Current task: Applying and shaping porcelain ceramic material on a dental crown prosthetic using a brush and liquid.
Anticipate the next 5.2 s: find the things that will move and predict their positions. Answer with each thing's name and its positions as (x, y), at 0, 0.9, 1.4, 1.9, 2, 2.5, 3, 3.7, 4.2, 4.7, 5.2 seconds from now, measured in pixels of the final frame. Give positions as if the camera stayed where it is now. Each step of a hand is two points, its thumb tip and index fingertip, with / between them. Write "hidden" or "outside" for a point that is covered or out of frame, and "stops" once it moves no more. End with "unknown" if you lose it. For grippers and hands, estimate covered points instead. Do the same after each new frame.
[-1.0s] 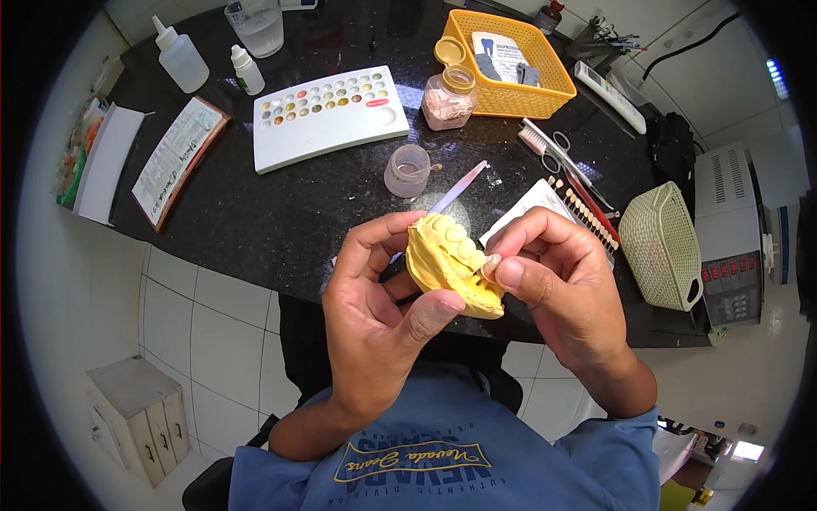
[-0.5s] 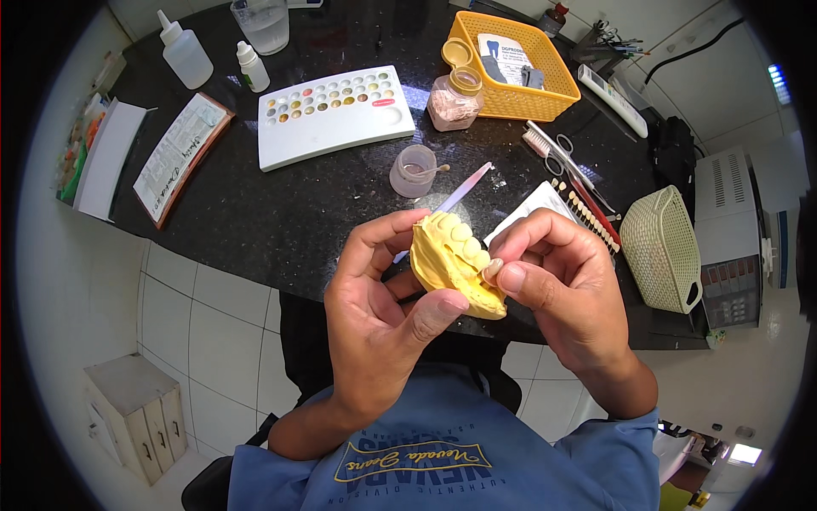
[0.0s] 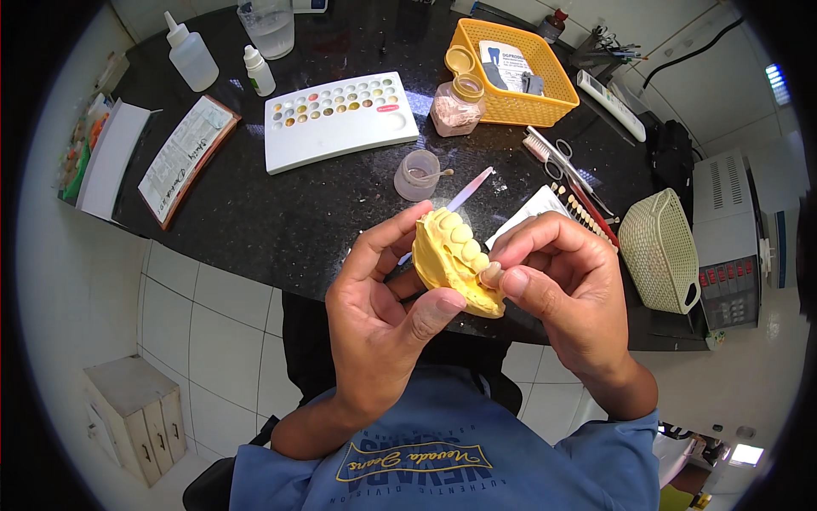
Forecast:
yellow dental cast model: (454, 262) (457, 266) (460, 267) (459, 263) (460, 260) (410, 211) (457, 212) (486, 219) stops
small porcelain dental crown: (490, 273) (495, 284) (493, 288) (493, 284) (494, 285) (433, 211) (490, 214) (523, 224) stops
dark-handled porcelain brush: hidden hidden hidden hidden hidden (568, 260) (602, 254) (626, 276) (628, 279) (639, 268) (650, 269)
left hand: (462, 297)/(420, 206) (462, 302)/(423, 200) (469, 300)/(428, 201) (471, 301)/(426, 197) (467, 303)/(418, 193) (399, 232)/(371, 163) (461, 227)/(419, 161) (495, 242)/(437, 165) stops
right hand: (507, 281)/(504, 257) (524, 269)/(512, 249) (516, 284)/(510, 272) (511, 294)/(506, 272) (537, 274)/(534, 241) (580, 280)/(591, 267) (604, 267)/(599, 240) (641, 307)/(617, 249) (619, 299)/(626, 252) (637, 302)/(624, 253) (655, 315)/(642, 254)

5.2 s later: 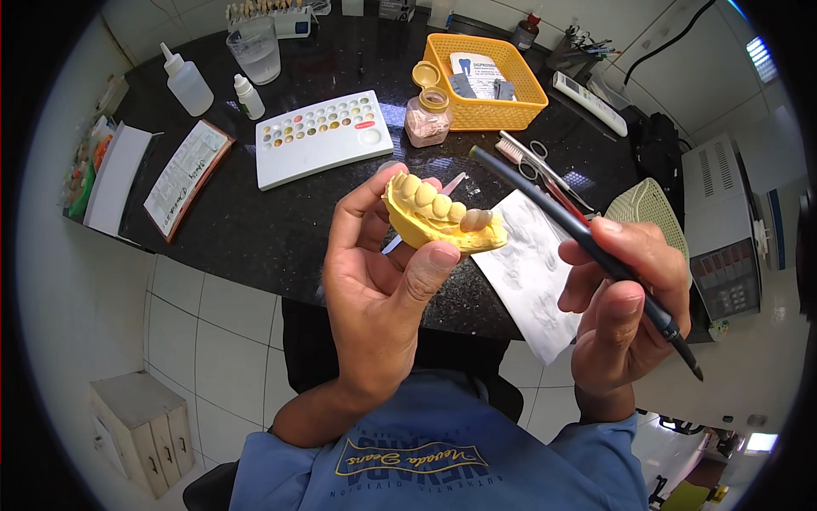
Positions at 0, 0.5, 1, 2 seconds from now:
yellow dental cast model: (440, 216) (439, 217) (438, 219) (446, 239)
small porcelain dental crown: (476, 220) (474, 220) (468, 221) (414, 228)
dark-handled porcelain brush: (597, 248) (585, 256) (590, 265) (594, 257)
left hand: (447, 238)/(399, 170) (446, 237)/(398, 171) (438, 235)/(398, 172) (386, 220)/(447, 194)
right hand: (606, 292)/(591, 235) (597, 294)/(583, 241) (583, 303)/(572, 251) (614, 314)/(625, 257)

